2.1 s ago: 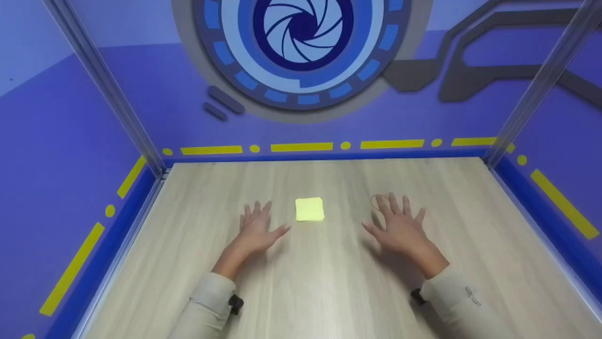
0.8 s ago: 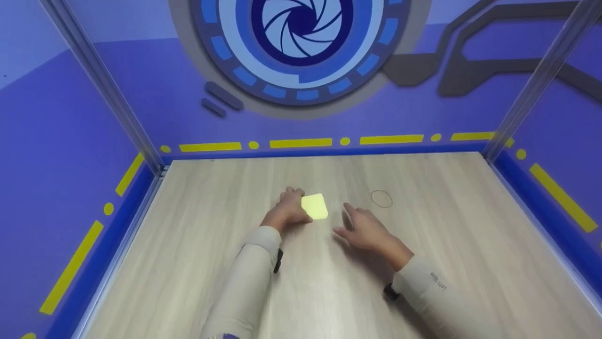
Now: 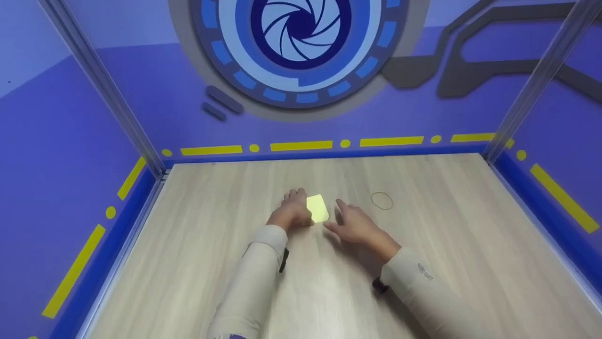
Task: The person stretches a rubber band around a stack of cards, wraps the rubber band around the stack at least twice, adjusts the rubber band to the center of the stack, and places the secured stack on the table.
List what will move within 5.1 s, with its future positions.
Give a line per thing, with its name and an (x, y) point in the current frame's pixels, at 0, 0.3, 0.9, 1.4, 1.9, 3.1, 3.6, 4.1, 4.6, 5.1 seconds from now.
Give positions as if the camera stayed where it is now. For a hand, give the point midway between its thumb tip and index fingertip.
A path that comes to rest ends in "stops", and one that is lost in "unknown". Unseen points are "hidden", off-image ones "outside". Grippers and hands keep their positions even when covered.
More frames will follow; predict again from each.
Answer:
right hand: (336, 214) (335, 211) (328, 213) (330, 216) (327, 210) stops

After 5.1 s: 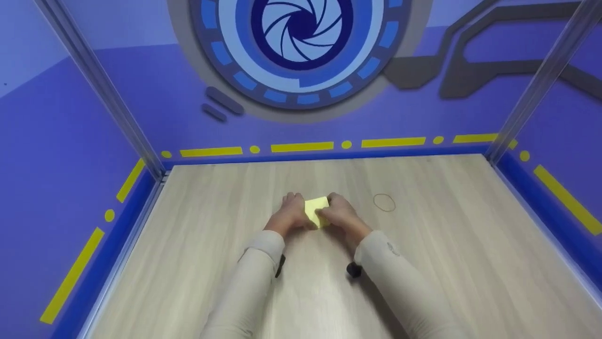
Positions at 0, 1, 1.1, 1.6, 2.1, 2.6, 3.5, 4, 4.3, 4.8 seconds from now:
stack of yellow cards: (317, 211) (318, 210) (317, 210) (319, 210) (318, 211) (319, 212) (321, 206) (326, 202) (322, 195) (321, 194)
left hand: (312, 218) (314, 213) (314, 215) (315, 213) (316, 218) (317, 217) (319, 210) (323, 204) (318, 200) (317, 199)
right hand: (325, 211) (326, 211) (326, 211) (323, 214) (323, 215) (324, 212) (334, 208) (338, 199) stops

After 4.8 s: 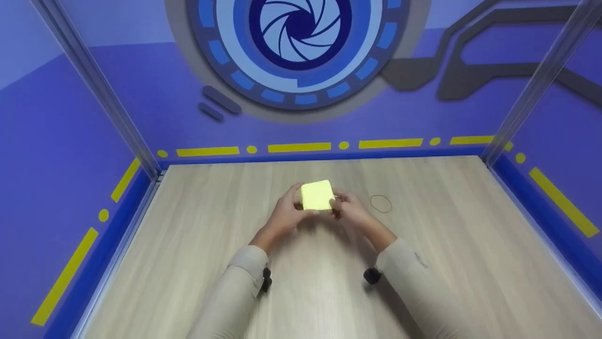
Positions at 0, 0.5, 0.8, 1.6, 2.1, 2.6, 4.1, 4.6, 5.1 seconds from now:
stack of yellow cards: (318, 195) (319, 190) (318, 190) (321, 195) (322, 194) (323, 192) (315, 195) (306, 196) (302, 198)
left hand: (314, 199) (318, 196) (316, 195) (319, 198) (317, 198) (315, 191) (313, 196) (304, 198) (300, 198)
right hand: (333, 198) (337, 195) (336, 197) (336, 196) (336, 195) (338, 193) (350, 197) (389, 197) (398, 205)

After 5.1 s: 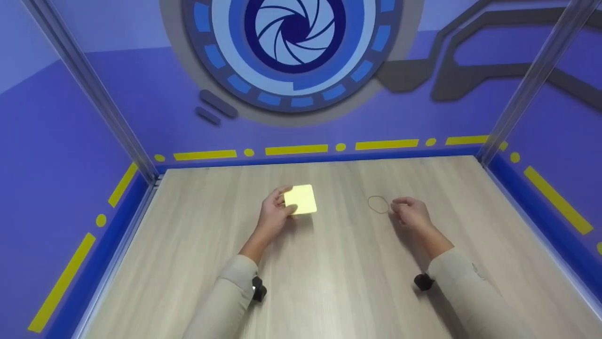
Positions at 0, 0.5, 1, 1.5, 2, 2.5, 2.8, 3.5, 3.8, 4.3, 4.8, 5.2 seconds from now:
stack of yellow cards: (300, 200) (299, 201) (301, 204) (298, 204) (303, 203) (312, 204) (316, 206) (312, 196) (310, 191) (308, 187) (303, 182) (297, 187)
thin brown rubber band: (378, 204) (377, 204) (379, 205) (377, 209) (362, 202) (335, 206) (325, 199) (323, 188) (321, 182) (317, 182) (308, 184) (300, 184)
left hand: (297, 200) (297, 201) (300, 204) (296, 204) (301, 204) (311, 204) (314, 205) (308, 197) (305, 192) (303, 189) (296, 186) (290, 190)
right hand: (395, 206) (392, 211) (393, 212) (390, 215) (369, 199) (342, 198) (332, 190) (332, 192) (332, 196) (328, 202) (321, 208) (319, 218)

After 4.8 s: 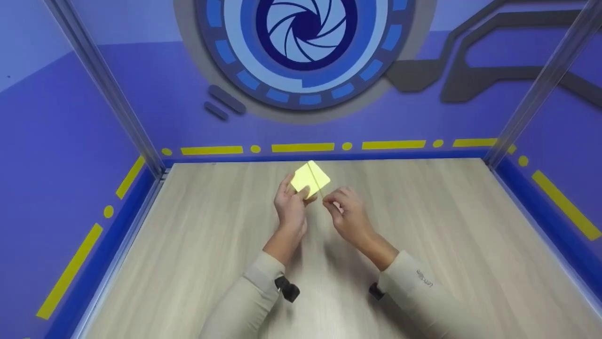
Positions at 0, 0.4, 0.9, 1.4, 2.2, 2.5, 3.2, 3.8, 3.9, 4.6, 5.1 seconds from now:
stack of yellow cards: (309, 180) (303, 184) (315, 198) (321, 213) (328, 218) (328, 216) (328, 204) (325, 194) stops
thin brown rubber band: (315, 181) (307, 181) (324, 196) (329, 215) (337, 219) (337, 218) (339, 205) (334, 194) stops
left hand: (303, 184) (297, 187) (313, 198) (319, 209) (325, 214) (326, 212) (326, 202) (319, 194) stops
right hand: (327, 206) (325, 216) (328, 212) (337, 206) (345, 209) (343, 206) (343, 205) (337, 217) (337, 217) (332, 213) (336, 211)

